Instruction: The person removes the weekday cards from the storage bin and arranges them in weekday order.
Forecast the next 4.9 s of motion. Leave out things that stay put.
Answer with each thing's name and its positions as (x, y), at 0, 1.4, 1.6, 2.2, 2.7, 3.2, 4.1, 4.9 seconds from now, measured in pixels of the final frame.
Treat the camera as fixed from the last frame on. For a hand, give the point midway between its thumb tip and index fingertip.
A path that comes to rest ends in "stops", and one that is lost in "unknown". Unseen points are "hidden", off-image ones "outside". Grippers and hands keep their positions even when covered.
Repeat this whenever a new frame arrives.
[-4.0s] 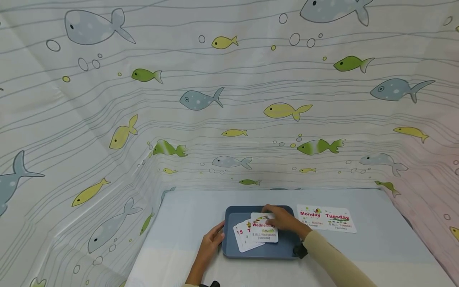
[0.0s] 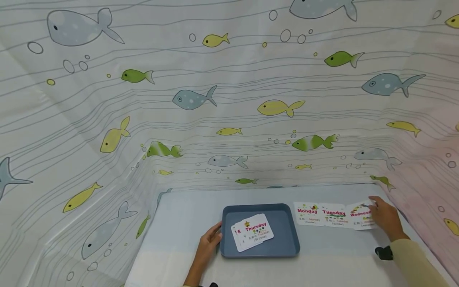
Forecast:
right hand: (370, 204) (362, 216) (361, 216) (368, 220) (367, 213) (311, 205) (271, 212) (263, 218)

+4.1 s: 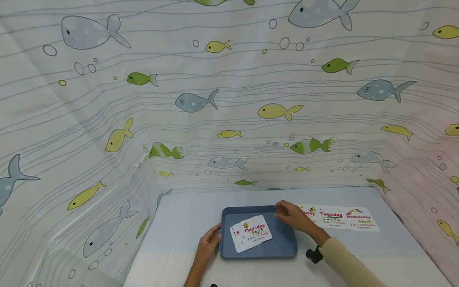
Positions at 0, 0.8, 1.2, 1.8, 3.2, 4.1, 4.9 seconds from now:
right hand: (270, 213) (262, 218) (259, 220) (256, 221) (252, 229) (254, 227) (258, 222)

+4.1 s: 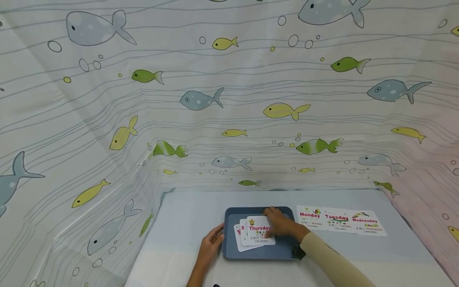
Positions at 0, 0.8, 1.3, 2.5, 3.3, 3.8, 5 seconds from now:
Thursday card: (261, 230) (263, 230) (265, 230) (281, 229) (304, 232) (316, 236) (318, 248)
right hand: (258, 228) (262, 222) (264, 223) (279, 219) (302, 221) (314, 225) (315, 239)

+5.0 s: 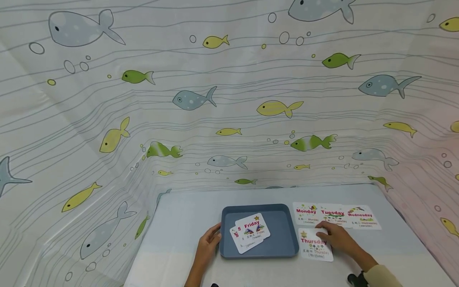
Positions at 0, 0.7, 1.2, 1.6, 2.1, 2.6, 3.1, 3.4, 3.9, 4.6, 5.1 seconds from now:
right hand: (311, 235) (311, 236) (312, 237) (312, 237) (312, 236) (312, 236) (312, 236) (312, 235) (312, 236) (312, 234) (310, 224)

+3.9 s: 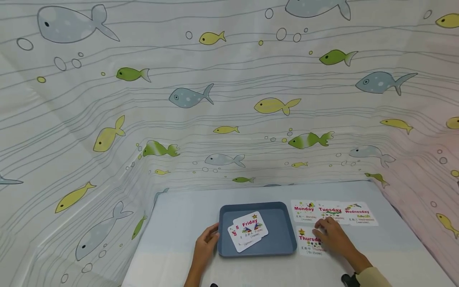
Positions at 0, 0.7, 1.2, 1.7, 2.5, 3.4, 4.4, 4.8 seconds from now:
right hand: (310, 234) (310, 232) (308, 222) (295, 217) (270, 217) (253, 223) (246, 228) (247, 232)

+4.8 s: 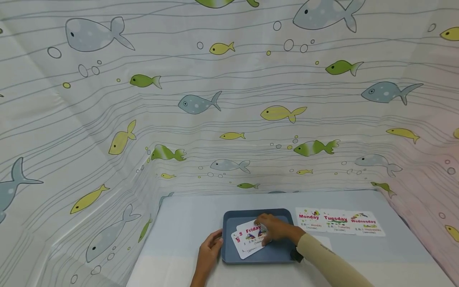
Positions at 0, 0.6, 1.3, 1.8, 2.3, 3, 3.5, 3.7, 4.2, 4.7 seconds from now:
Friday card: (254, 234) (254, 233) (256, 232) (257, 230) (257, 230) (260, 230) (274, 226) (279, 227) (292, 229) (309, 231)
right hand: (252, 237) (251, 233) (252, 232) (252, 232) (251, 225) (256, 222) (269, 219) (275, 219) (288, 220) (306, 222)

